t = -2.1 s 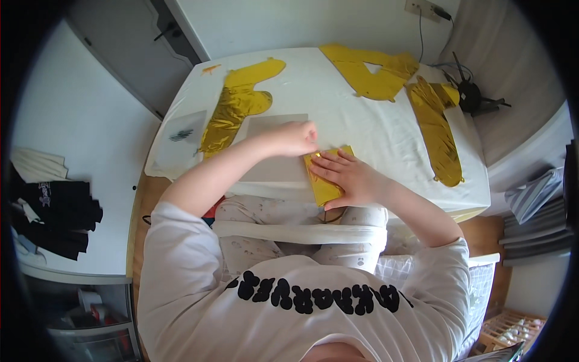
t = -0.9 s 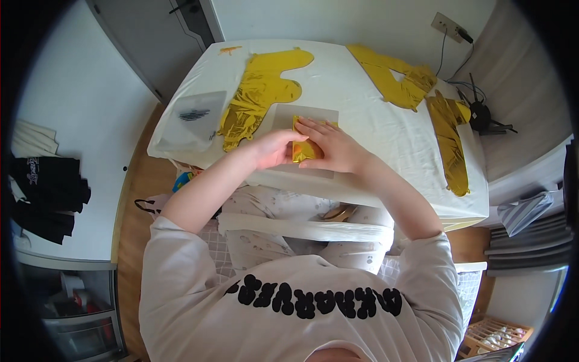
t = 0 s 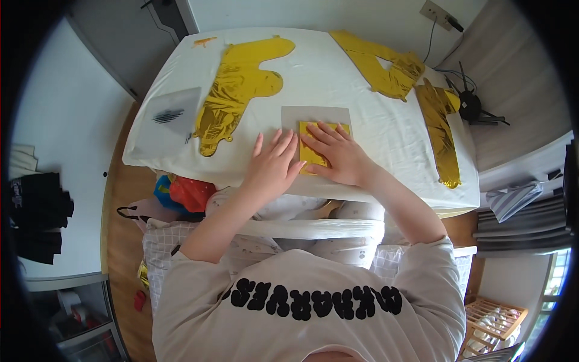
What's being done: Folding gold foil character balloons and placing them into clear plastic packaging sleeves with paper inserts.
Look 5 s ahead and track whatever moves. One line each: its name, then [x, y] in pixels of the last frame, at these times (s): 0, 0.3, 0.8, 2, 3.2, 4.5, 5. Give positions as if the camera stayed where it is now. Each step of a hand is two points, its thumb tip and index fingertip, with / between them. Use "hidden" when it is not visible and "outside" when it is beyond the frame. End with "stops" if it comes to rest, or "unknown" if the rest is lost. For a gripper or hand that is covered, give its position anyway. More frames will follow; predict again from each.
gray paper insert card: [316, 144] [317, 145] [319, 145] [302, 137] [308, 139] [307, 138] [318, 137]
left hand: [301, 163]/[293, 135] [303, 166]/[302, 125] [300, 170]/[300, 129] [276, 171]/[286, 119] [265, 126]/[325, 106] [149, 148]/[143, 137] [174, 137]/[162, 122]

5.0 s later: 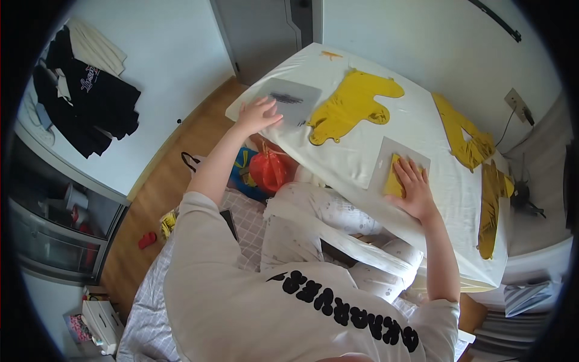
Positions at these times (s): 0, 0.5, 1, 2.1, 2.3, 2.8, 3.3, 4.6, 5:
folded gold foil balloon: [405, 178] [405, 179] [402, 178] [427, 175] [427, 175] [427, 177] [426, 178] [422, 190] [419, 202]
gray paper insert card: [400, 172] [399, 173] [398, 174] [425, 172] [427, 173] [425, 174] [424, 175] [421, 186] [418, 196]
clear plastic sleeve with printed text: [283, 103] [283, 106] [341, 150] [360, 161] [363, 162] [368, 158] [365, 156] [369, 160] [369, 164]
left hand: [281, 117]/[273, 100] [278, 107]/[275, 106] [352, 148]/[347, 136] [384, 175]/[387, 151] [388, 176]/[391, 154] [393, 169]/[394, 142] [391, 164]/[392, 146] [395, 159]/[399, 150] [395, 167]/[400, 154]
right hand: [386, 200]/[398, 163] [385, 202]/[398, 163] [381, 199]/[396, 162] [404, 174]/[430, 159] [405, 174]/[431, 160] unknown

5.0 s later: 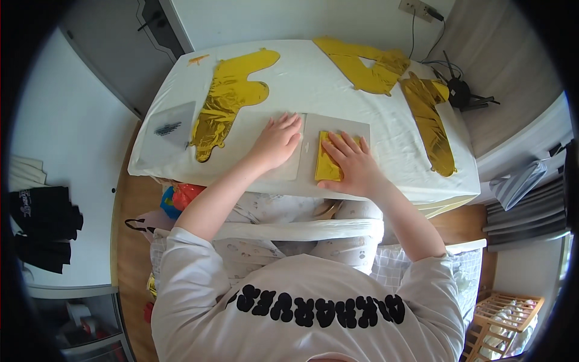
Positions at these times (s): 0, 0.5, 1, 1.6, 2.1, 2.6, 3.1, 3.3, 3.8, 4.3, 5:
folded gold foil balloon: [339, 157] [335, 157] [330, 156] [329, 156] [327, 156] [327, 156] [326, 150] [326, 147] [325, 157] [329, 153] [334, 183]
gray paper insert card: [335, 152] [330, 153] [324, 155] [324, 155] [322, 155] [322, 155] [321, 154] [321, 153] [323, 155] [332, 153] [335, 181]
clear plastic sleeve with printed text: [275, 145] [273, 146] [267, 147] [268, 149] [268, 148] [267, 148] [266, 146] [266, 146] [268, 149] [280, 142] [316, 132]
left hand: [297, 135]/[298, 119] [300, 141]/[300, 118] [302, 156]/[304, 123] [298, 166]/[299, 135] [299, 166]/[301, 138] [295, 161]/[302, 137] [295, 160]/[300, 136] [297, 164]/[301, 135] [303, 168]/[303, 135] [311, 168]/[316, 136] [312, 175]/[338, 150]

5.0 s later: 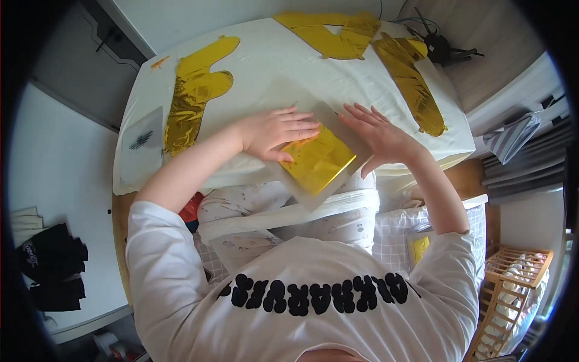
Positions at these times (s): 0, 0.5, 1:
left hand: [291, 156]/[314, 124] [266, 162]/[272, 139] [297, 212]/[266, 158]
right hand: [361, 174]/[341, 114] [359, 187]/[335, 123] [360, 195]/[339, 131]

